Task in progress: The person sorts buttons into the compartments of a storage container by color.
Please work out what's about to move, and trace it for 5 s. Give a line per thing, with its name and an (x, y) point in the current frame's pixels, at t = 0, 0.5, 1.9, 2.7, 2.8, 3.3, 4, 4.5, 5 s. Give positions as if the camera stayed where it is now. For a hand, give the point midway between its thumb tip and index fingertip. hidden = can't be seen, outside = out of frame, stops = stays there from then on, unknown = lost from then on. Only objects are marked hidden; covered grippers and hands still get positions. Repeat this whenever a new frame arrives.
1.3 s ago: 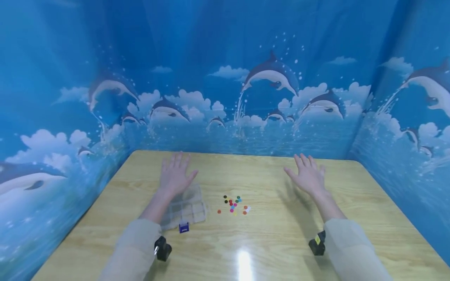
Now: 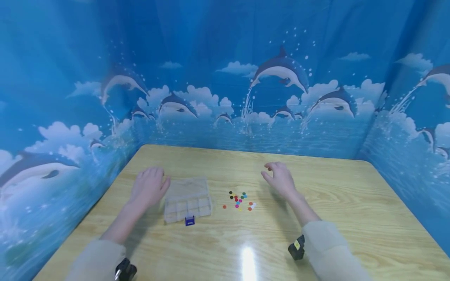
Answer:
left hand: (164, 178) (161, 188) (170, 208) stops
right hand: (263, 170) (250, 175) (238, 181) (232, 186) (232, 187) (230, 190) (229, 192) (230, 194) (232, 186)

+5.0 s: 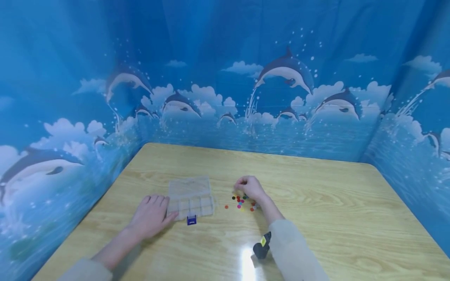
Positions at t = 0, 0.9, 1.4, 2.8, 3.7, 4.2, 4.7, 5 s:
black button: (230, 189) (223, 180) (209, 182) (179, 190) (173, 197) (175, 208) stops
right hand: (234, 186) (224, 180) (209, 181) (179, 189) (173, 196) (175, 192) (186, 184) (196, 180)

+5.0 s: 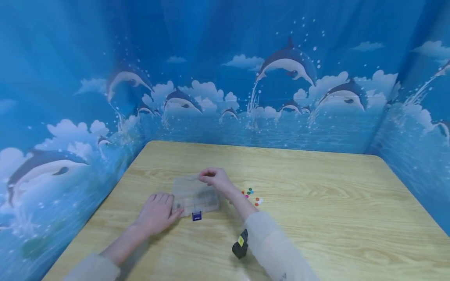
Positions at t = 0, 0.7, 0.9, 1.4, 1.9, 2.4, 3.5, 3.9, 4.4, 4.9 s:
black button: (237, 193) (237, 193) (237, 193) (237, 193) (237, 193) (237, 194) (239, 185) (238, 180) (232, 174) (224, 175)
right hand: (199, 178) (226, 173) (232, 174) (236, 184) (236, 189) (236, 193) (239, 185) (239, 180) (233, 174) (225, 174)

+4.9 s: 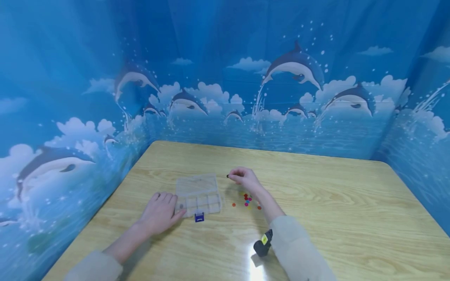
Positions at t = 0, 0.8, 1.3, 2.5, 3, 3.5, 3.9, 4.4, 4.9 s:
black button: (228, 176) (213, 181) (199, 183) (182, 190) (181, 193) (182, 203) stops
right hand: (228, 176) (214, 180) (200, 182) (183, 189) (181, 192) (181, 192) (185, 187) (196, 179) (216, 171)

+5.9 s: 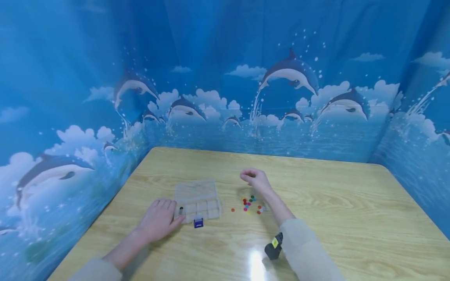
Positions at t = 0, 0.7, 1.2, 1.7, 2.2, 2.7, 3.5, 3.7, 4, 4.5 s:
right hand: (240, 175) (243, 185) (242, 190) (241, 194) (241, 197) stops

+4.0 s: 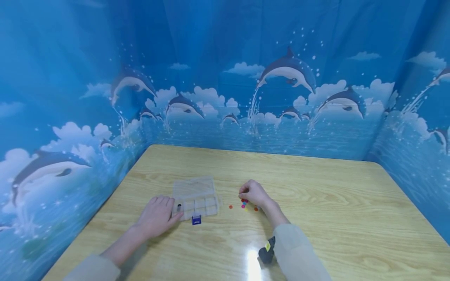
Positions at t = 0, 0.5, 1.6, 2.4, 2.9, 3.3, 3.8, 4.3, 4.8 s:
yellow button: (240, 197) (239, 197) (238, 191) (225, 187) (216, 186) (210, 187) (203, 187) (197, 188) (193, 191)
right hand: (239, 197) (239, 196) (238, 189) (225, 185) (216, 185) (210, 186) (203, 186) (196, 188) (192, 191)

